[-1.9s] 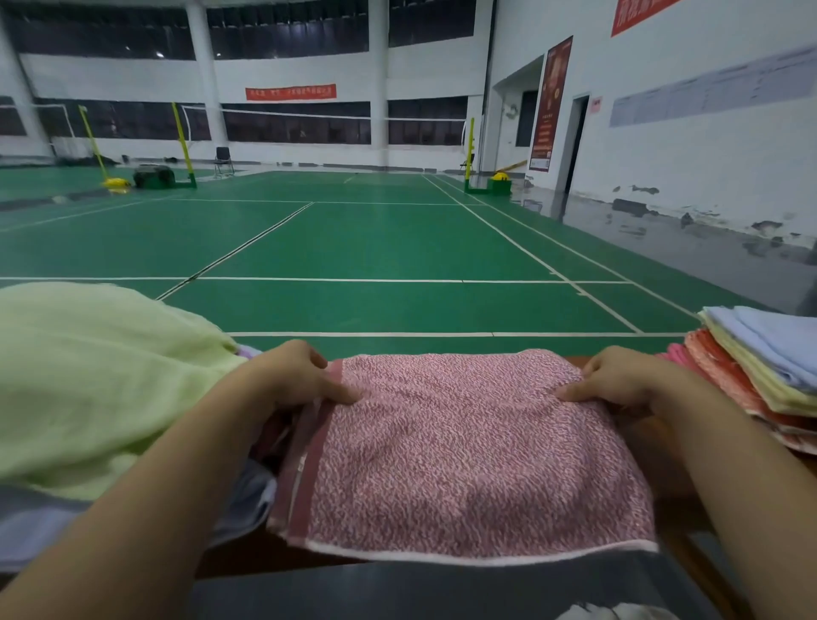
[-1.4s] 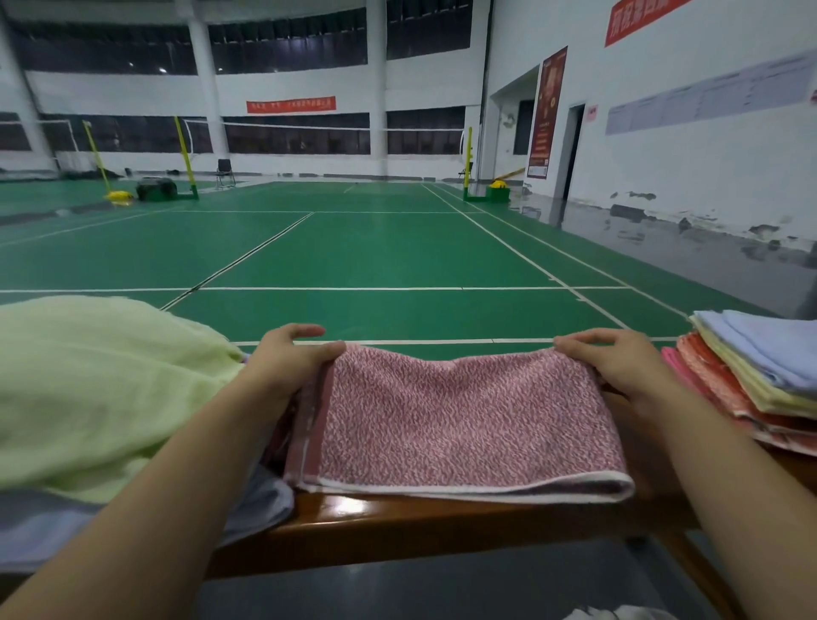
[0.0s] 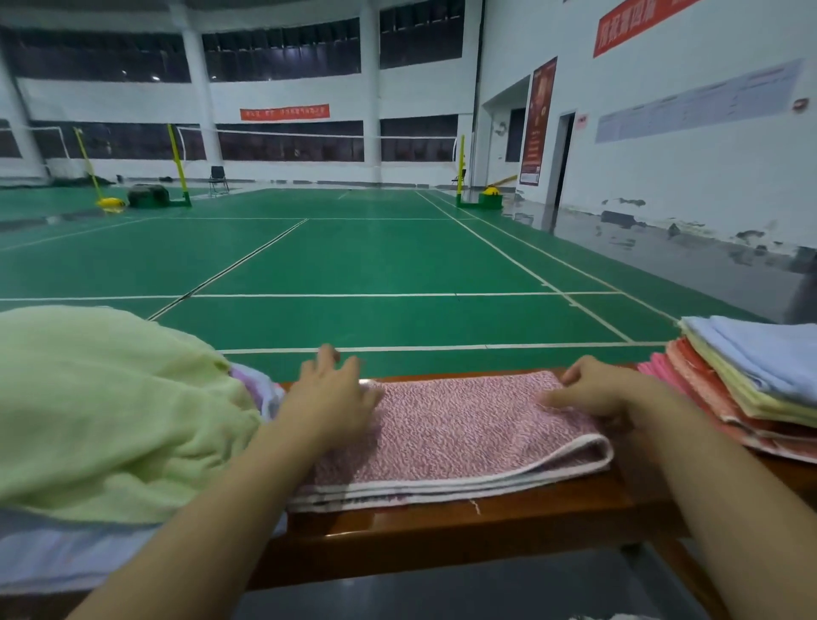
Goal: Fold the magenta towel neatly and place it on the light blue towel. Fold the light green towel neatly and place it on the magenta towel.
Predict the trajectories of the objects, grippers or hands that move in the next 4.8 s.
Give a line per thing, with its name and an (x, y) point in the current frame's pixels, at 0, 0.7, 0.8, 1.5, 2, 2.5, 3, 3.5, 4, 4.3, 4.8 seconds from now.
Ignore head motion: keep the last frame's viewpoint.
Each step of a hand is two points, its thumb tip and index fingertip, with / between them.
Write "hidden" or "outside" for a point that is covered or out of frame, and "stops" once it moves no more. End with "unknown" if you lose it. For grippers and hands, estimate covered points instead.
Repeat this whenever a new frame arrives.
magenta speckled towel: (453, 435) (476, 413) (490, 414) (419, 413) (427, 393) (579, 329) outside (775, 329) (776, 319) stops
light green towel: (108, 409) (108, 409) (108, 409) (108, 409) (108, 409) (108, 409) (108, 409) (108, 409) (108, 409) (108, 409) outside
left hand: (384, 385)/(357, 362) (492, 414)/(467, 377) (486, 376)/(467, 357) (381, 377)/(344, 411) (411, 357)/(391, 380) (520, 317)/(488, 306) (742, 306)/(721, 273) (762, 337)/(726, 324) (559, 255)/(532, 235) (254, 223)/(233, 203) outside
right hand: (536, 400)/(561, 387) (556, 377)/(537, 345) (555, 362)/(539, 328) (446, 349)/(457, 375) (451, 360)/(466, 362) (604, 298)/(619, 295) outside (784, 329)/(773, 325) (600, 254)/(599, 232) (330, 240)/(340, 222) (88, 328)/(127, 327)

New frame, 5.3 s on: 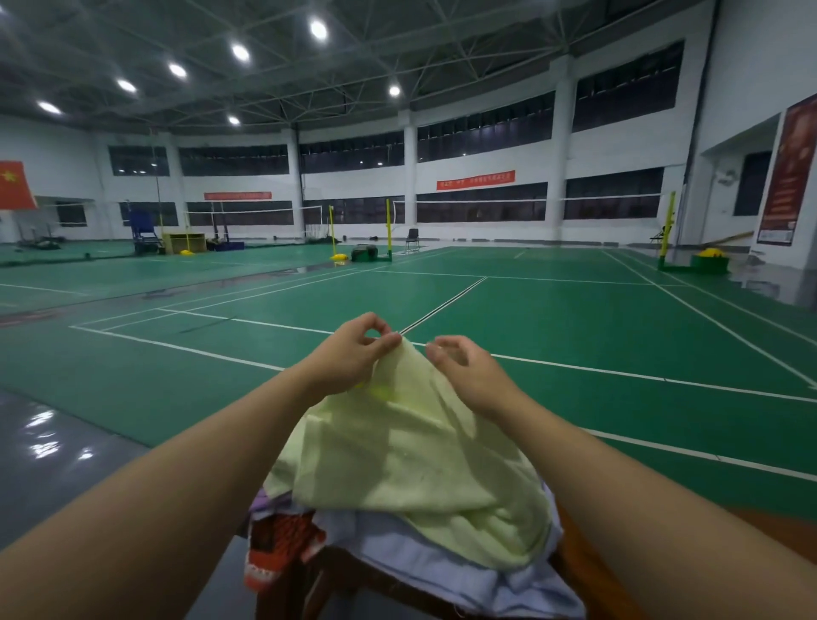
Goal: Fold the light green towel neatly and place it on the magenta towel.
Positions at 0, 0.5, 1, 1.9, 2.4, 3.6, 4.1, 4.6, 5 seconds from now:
light green towel: (408, 454) (433, 430) (558, 424) (671, 521) (728, 512) (720, 449) (632, 364) (759, 599) (731, 601)
left hand: (401, 332)/(392, 343) (415, 282)/(410, 293) (504, 306)/(495, 321) (671, 336)/(641, 367) (558, 319)/(549, 345) (507, 362)/(481, 356) (512, 311)/(476, 326) (532, 494)/(500, 487) (708, 522)/(679, 511)
right hand: (425, 345)/(432, 345) (494, 355)/(478, 390) (706, 312)/(672, 333) (689, 346)/(653, 392) (798, 414)/(806, 465) outside outside outside outside

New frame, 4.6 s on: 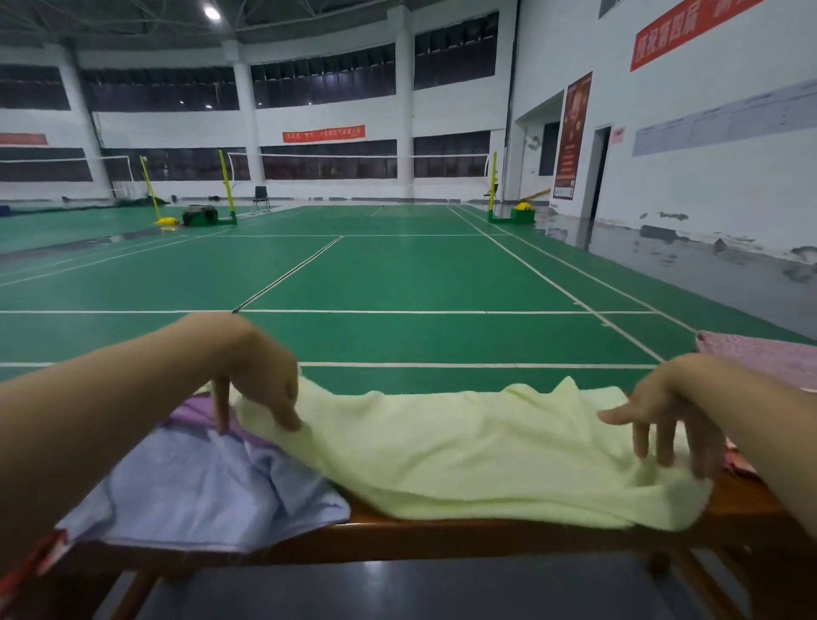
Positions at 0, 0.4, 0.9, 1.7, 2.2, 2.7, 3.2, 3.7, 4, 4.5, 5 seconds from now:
light green towel: (472, 454) (486, 463) (448, 455) (536, 471) (487, 478) (465, 492) (434, 492) (467, 487) (464, 483) (460, 493) (473, 485)
left hand: (301, 424)/(272, 426) (448, 408)/(436, 407) (488, 453)/(459, 414) (646, 450)/(614, 423) (389, 445)/(382, 442) (385, 460)/(358, 467) (308, 493)/(298, 493) (432, 540)/(422, 509) (428, 535)/(425, 513) (386, 559)/(392, 553) (442, 469)/(444, 452)
right hand: (603, 421)/(656, 461) (627, 414)/(661, 431) (613, 370)/(645, 383) (707, 332)/(698, 315) (445, 370)/(448, 338) (425, 390)/(427, 378) (355, 367)/(360, 383) (502, 409)/(519, 445) (493, 516)/(503, 504) (502, 459)/(512, 479) (530, 454)/(538, 429)

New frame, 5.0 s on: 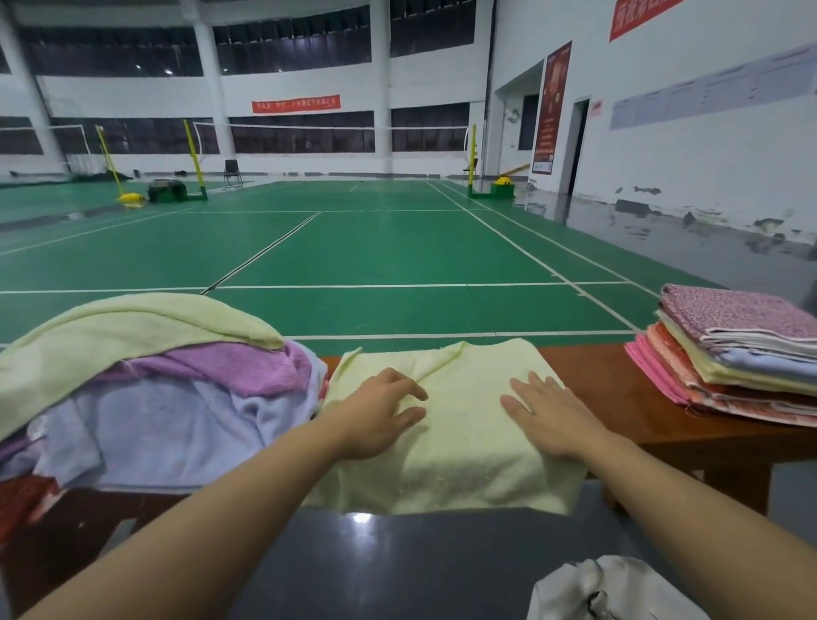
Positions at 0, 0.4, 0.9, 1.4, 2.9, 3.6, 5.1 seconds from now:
light green towel: (453, 428) (490, 425) (481, 433) (458, 430) (470, 425) (466, 421) (474, 396)
left hand: (424, 411)/(426, 398) (476, 439)/(462, 405) (442, 387)/(417, 378) (398, 352)/(383, 378) (385, 388)/(384, 371) (378, 381)/(372, 378) (428, 362)/(425, 358)
right hand: (507, 398)/(514, 378) (544, 386)/(555, 386) (449, 358)/(454, 360) (409, 317)/(415, 341) (528, 381)/(522, 370) (532, 370)/(537, 371) (547, 355)/(581, 369)

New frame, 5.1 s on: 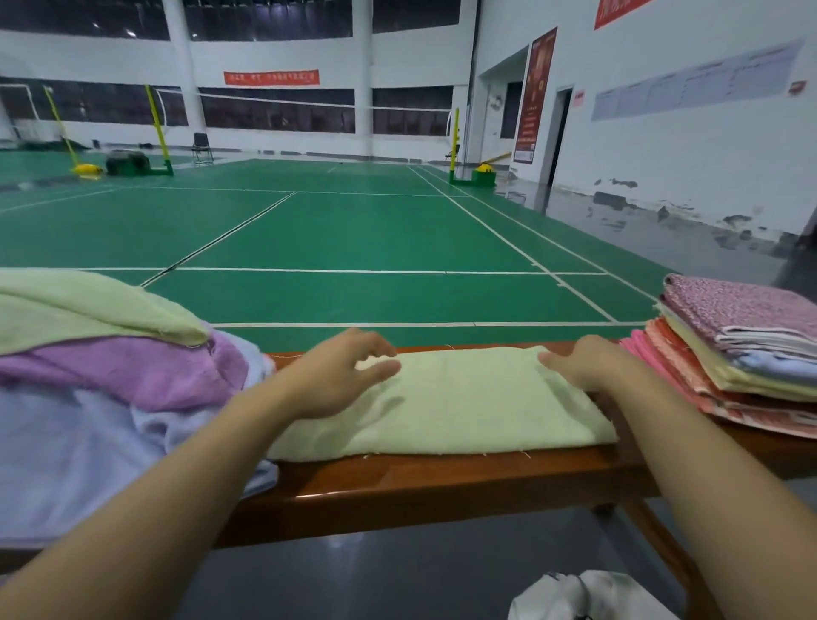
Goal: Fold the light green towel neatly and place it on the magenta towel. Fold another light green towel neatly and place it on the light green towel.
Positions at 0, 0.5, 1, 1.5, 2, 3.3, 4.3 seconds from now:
light green towel: (453, 403) (460, 399) (490, 389) (407, 402) (418, 396) (795, 284) hidden
left hand: (399, 363)/(397, 357) (447, 414)/(430, 367) (462, 347)/(445, 327) (335, 314)/(328, 355) (397, 365)/(358, 373) (742, 261)/(731, 253) (225, 188)/(211, 178)
right hand: (539, 354)/(575, 370) (536, 355)/(551, 358) (564, 313)/(548, 314) (380, 312)/(381, 312) (437, 367)/(472, 376) outside (288, 227)/(294, 213)

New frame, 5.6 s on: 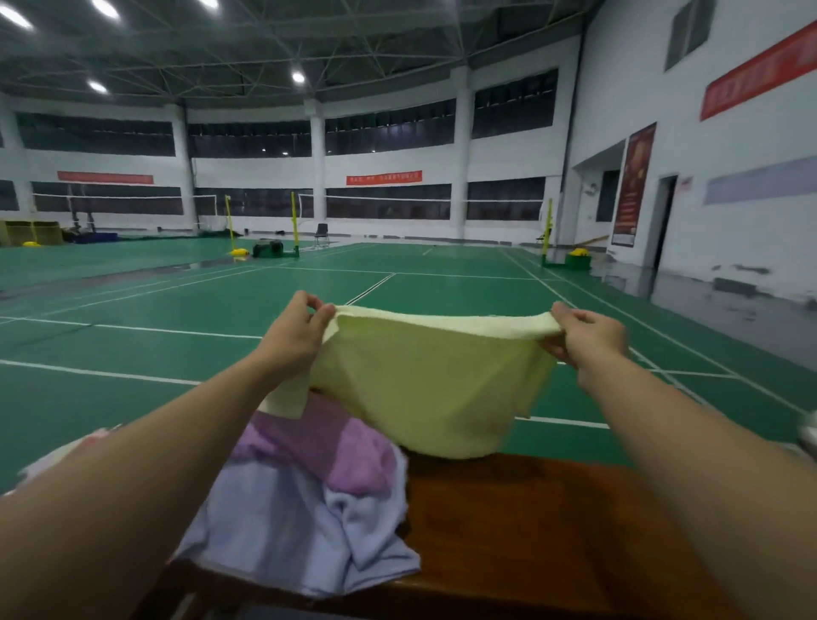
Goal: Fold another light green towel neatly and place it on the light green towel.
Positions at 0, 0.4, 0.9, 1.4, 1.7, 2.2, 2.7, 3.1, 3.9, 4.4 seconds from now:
light green towel: (434, 377) (544, 387) (558, 404) (522, 407) (547, 438) (583, 531) (592, 549) (582, 544) (600, 539) (659, 559)
left hand: (332, 302)/(326, 310) (457, 324)/(440, 329) (441, 319)/(439, 328) (429, 329)/(423, 354) (439, 389)/(425, 405) (418, 524)/(391, 511) (561, 486)/(548, 486) (592, 523)/(567, 489) (737, 587)/(684, 521) (639, 514)/(589, 502)
right hand: (551, 308)/(554, 317) (664, 333)/(676, 357) (666, 359)/(675, 406) (686, 426)/(718, 430) (714, 455)/(768, 488) (769, 588)/outside (781, 530)/outside (762, 509)/(795, 496) outside/(815, 418) (815, 450)/(797, 404)

